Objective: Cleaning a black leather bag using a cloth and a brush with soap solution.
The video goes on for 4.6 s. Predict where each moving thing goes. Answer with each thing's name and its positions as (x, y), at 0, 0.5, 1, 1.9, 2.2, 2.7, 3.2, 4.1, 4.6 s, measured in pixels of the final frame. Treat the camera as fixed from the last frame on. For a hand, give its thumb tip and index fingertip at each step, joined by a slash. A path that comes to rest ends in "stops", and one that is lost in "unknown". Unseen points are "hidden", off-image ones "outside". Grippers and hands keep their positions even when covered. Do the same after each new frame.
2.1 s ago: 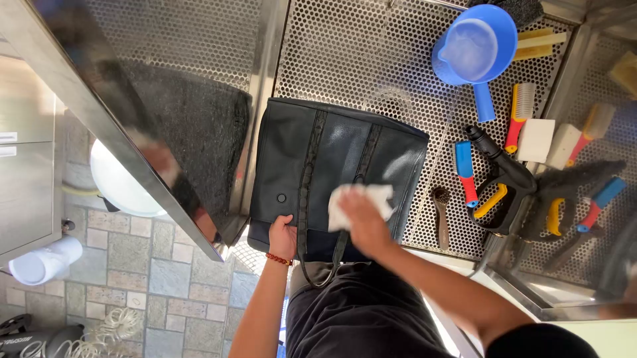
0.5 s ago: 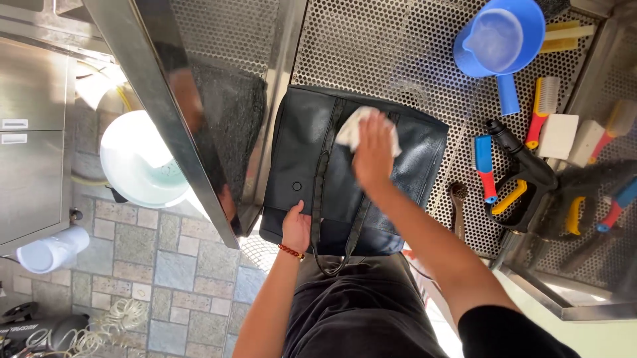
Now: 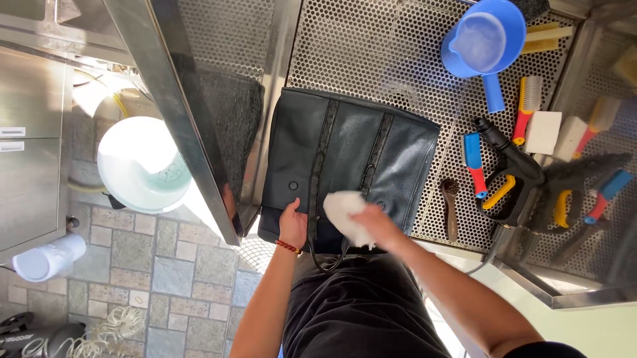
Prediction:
black leather bag: (348, 169) (351, 175) (350, 173) (348, 169) (347, 165) (348, 168) (344, 157) (380, 166) (388, 168)
white cloth: (347, 215) (367, 134) (354, 162) (342, 178) (341, 198) (344, 191) (333, 208) (396, 189) (393, 190)
left hand: (296, 200)/(308, 193) (300, 201)/(313, 198) (297, 198)/(309, 194) (295, 199)/(308, 196) (291, 196)/(305, 190) (291, 196)/(304, 187) (299, 196)/(309, 192) (401, 168)/(418, 143) (405, 155)/(413, 143)
right hand: (352, 218)/(349, 215) (364, 131)/(362, 122) (336, 184)/(331, 172) (356, 191)/(343, 176) (352, 208)/(332, 202) (350, 209)/(333, 199) (343, 219)/(327, 208) (392, 200)/(389, 184) (397, 201)/(389, 184)

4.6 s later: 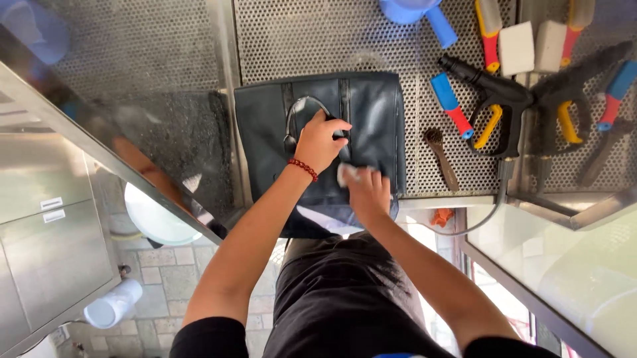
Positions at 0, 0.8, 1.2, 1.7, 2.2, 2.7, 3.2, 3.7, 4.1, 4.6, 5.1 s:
black leather bag: (322, 152) (322, 152) (322, 152) (300, 178) (307, 173) (295, 171) (295, 163) (293, 167) (283, 177) stops
white cloth: (350, 175) (326, 162) (367, 168) (322, 142) (295, 121) (318, 118) (357, 184) (343, 161) (363, 178) (365, 216) (366, 135)
left hand: (344, 138)/(347, 124) (368, 224)/(360, 192) (289, 261)/(292, 259) (279, 209)/(282, 214) (277, 216)/(282, 215) (269, 212)/(276, 207) (269, 210)/(274, 213) (267, 210)/(273, 207) (267, 222)/(245, 219) (312, 173)/(311, 174) (227, 41)/(220, 48)
right hand: (355, 184)/(345, 169) (321, 174)/(317, 158) (378, 177)/(371, 169) (323, 147)/(315, 139) (295, 133)/(287, 124) (326, 133)/(309, 126) (331, 174)/(341, 166) (320, 156)/(320, 154) (357, 149)/(355, 147) (358, 188)/(358, 186) (369, 93)/(368, 103)

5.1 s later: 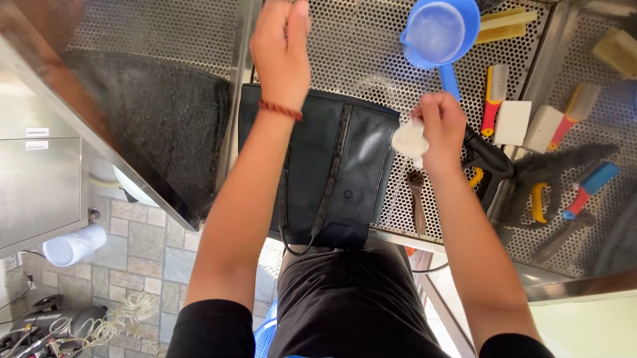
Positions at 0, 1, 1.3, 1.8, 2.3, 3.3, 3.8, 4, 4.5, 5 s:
black leather bag: (318, 166) (318, 166) (318, 166) (318, 166) (317, 173) (311, 166) (300, 166) (304, 161) stops
white cloth: (410, 140) (400, 213) (383, 182) (413, 109) (338, 114) (316, 162) (317, 149) (311, 184) (356, 118) (336, 139)
left hand: (304, 12)/(294, 18) (342, 74)/(336, 76) (338, 47)/outside (283, 218)/(265, 208) (291, 208)/(293, 203) (296, 206)/(301, 206) (289, 190)/(291, 192) (287, 175)/(291, 172) (291, 208)/(293, 206) (295, 206)/(297, 204)
right hand: (425, 98)/(421, 108) (406, 187)/(400, 179) (389, 157)/(397, 146) (448, 67)/(435, 88) (335, 120)/(334, 107) (321, 175)/(312, 162) (316, 166)/(308, 155) (305, 195)/(304, 193) (337, 133)/(330, 120) (342, 141)/(330, 119)

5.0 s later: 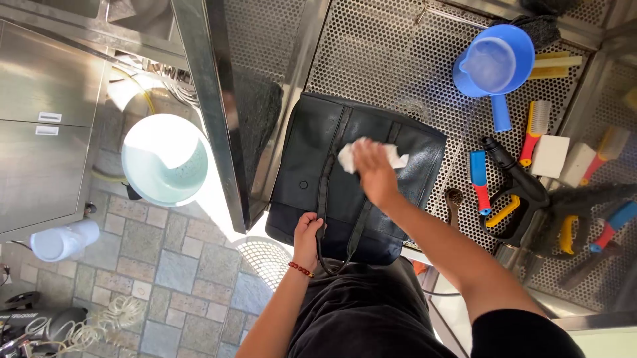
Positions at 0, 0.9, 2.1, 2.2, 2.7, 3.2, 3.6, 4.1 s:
black leather bag: (354, 179) (349, 207) (346, 180) (347, 181) (349, 188) (357, 194) (346, 191) (345, 185)
white cloth: (366, 156) (345, 223) (399, 173) (385, 208) (446, 221) (459, 239) (459, 239) (441, 227)
left hand: (320, 220)/(321, 217) (319, 226)/(322, 218) (318, 210)/(338, 199) (318, 211)/(341, 199) (321, 211)/(346, 192) (299, 199)/(342, 176) (351, 210)/(367, 203) (346, 203)/(363, 196)
right hand: (373, 159)/(363, 136) (347, 231)/(343, 227) (399, 183)/(391, 172) (387, 215)/(381, 207) (423, 231)/(433, 212) (415, 214)/(416, 203) (414, 218)/(412, 204) (417, 239)/(434, 213)

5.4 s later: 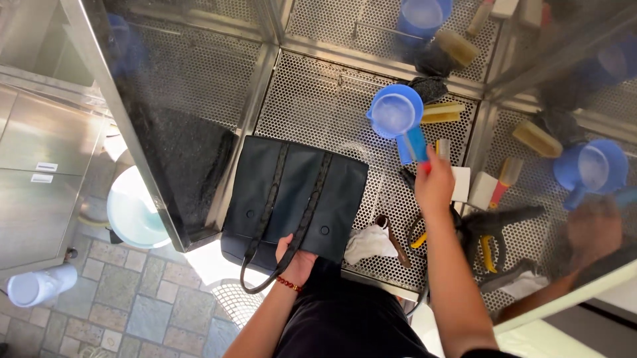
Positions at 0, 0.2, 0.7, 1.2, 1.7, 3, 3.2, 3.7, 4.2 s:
black leather bag: (295, 205) (297, 200) (287, 195) (299, 199) (300, 195) (301, 191) (299, 187) (298, 192) (298, 197)
blue and red brush: (420, 151) (409, 110) (402, 103) (407, 115) (410, 116) (345, 172) (350, 163) (351, 154) (374, 155)
left hand: (292, 233)/(311, 223) (287, 232)/(306, 219) (253, 230)/(277, 205) (313, 234)/(315, 216) (304, 211)/(325, 203) (301, 224)/(327, 215) (301, 223)/(328, 214) (304, 229)/(331, 222) (301, 230)/(328, 222)
right hand: (420, 166)/(429, 146) (414, 119)/(418, 100) (405, 110)/(412, 105) (410, 118)/(416, 117) (415, 115)/(419, 112) (351, 187)/(355, 174) (356, 184)/(358, 171) (357, 168)/(361, 154) (372, 168)/(376, 155)

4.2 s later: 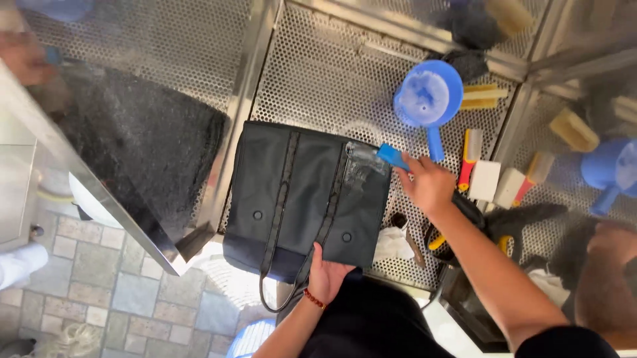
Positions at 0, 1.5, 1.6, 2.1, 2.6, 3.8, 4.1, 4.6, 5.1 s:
black leather bag: (307, 201) (322, 197) (324, 201) (327, 206) (335, 200) (344, 191) (343, 187) (344, 185) (337, 181)
blue and red brush: (401, 162) (366, 204) (374, 195) (376, 204) (362, 218) (361, 233) (362, 249) (357, 239) (352, 234)
left hand: (314, 240)/(341, 226) (297, 227)/(326, 214) (294, 232)/(328, 221) (288, 240)/(319, 220) (296, 207)/(338, 196) (300, 200)/(350, 194) (300, 200)/(344, 191) (297, 207)/(353, 197) (294, 210)/(347, 216)
right hand: (392, 167)/(397, 152) (370, 208)/(377, 186) (373, 202)/(380, 182) (375, 207)/(382, 189) (360, 230)/(367, 208) (363, 246)/(367, 221) (365, 257)/(370, 233) (358, 255)/(366, 232) (360, 253)/(364, 228)

